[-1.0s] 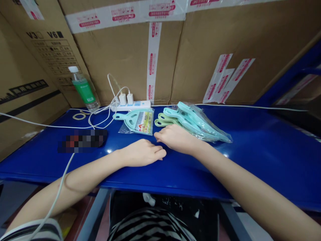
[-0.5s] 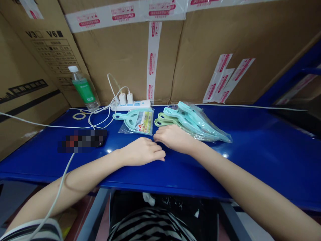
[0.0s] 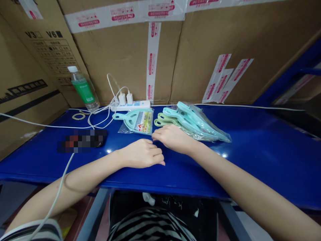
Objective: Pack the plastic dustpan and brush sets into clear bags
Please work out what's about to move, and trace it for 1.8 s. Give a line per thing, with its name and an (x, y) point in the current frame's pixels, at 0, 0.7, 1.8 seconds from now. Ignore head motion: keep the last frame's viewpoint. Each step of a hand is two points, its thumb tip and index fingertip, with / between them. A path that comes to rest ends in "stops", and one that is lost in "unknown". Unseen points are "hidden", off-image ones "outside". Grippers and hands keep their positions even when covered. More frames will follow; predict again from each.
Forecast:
left hand: (166, 161)/(157, 159) (164, 155)/(157, 157) (165, 168)/(157, 165)
right hand: (155, 138)/(156, 142) (156, 139)/(158, 144) (166, 149)/(158, 151)

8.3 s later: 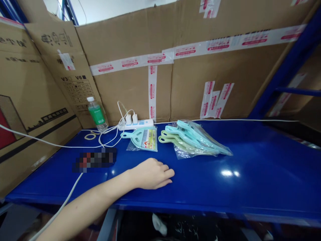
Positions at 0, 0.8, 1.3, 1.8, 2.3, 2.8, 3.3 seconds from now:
left hand: (171, 183)/(166, 178) (167, 180)/(163, 176) (108, 155)/(118, 143) (99, 159)/(109, 145) (96, 158)/(105, 144) (95, 159)/(104, 148) (95, 157)/(103, 148)

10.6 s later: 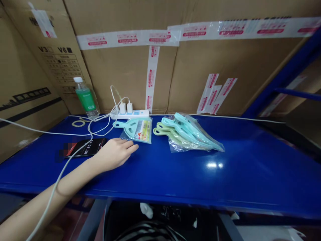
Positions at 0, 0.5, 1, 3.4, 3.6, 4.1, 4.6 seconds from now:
pile of bagged blue and green dustpan sets: (189, 134) (189, 134) (189, 134) (189, 134) (189, 134) (189, 134) (199, 135)
left hand: (130, 151)/(134, 149) (146, 147)/(147, 150) (155, 154)/(147, 158) unknown

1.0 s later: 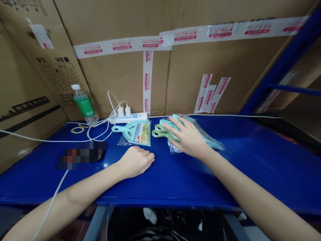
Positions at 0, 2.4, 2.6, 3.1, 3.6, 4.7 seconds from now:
pile of bagged blue and green dustpan sets: (190, 135) (190, 135) (190, 135) (190, 135) (197, 136) (206, 132)
right hand: (170, 138)/(160, 125) (165, 139)/(159, 129) (165, 138)/(160, 129) (168, 140)/(162, 122) (170, 137)/(163, 121) (179, 130)/(175, 112)

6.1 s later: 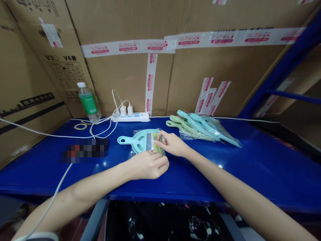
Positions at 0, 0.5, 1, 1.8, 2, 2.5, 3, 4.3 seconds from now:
light blue dustpan and brush set in a clear bag: (146, 145) (147, 145) (147, 145) (147, 145) (148, 146) (148, 148) (151, 156) (156, 164)
yellow-green printed paper label: (158, 146) (158, 145) (158, 145) (158, 146) (161, 150) (175, 144) (169, 130) (134, 127)
left hand: (165, 163)/(163, 164) (165, 162)/(165, 162) (162, 170)/(169, 165) (164, 168)/(168, 162) (155, 152)/(154, 148) (136, 137)/(133, 139) (136, 142)/(136, 144) (139, 147)/(140, 147)
right hand: (155, 142)/(157, 141) (166, 145)/(159, 136) (172, 142)/(166, 132) (159, 145)/(159, 134) (159, 147)/(158, 134) (171, 138)/(163, 125) (171, 126)/(163, 119) (142, 128)/(136, 128)

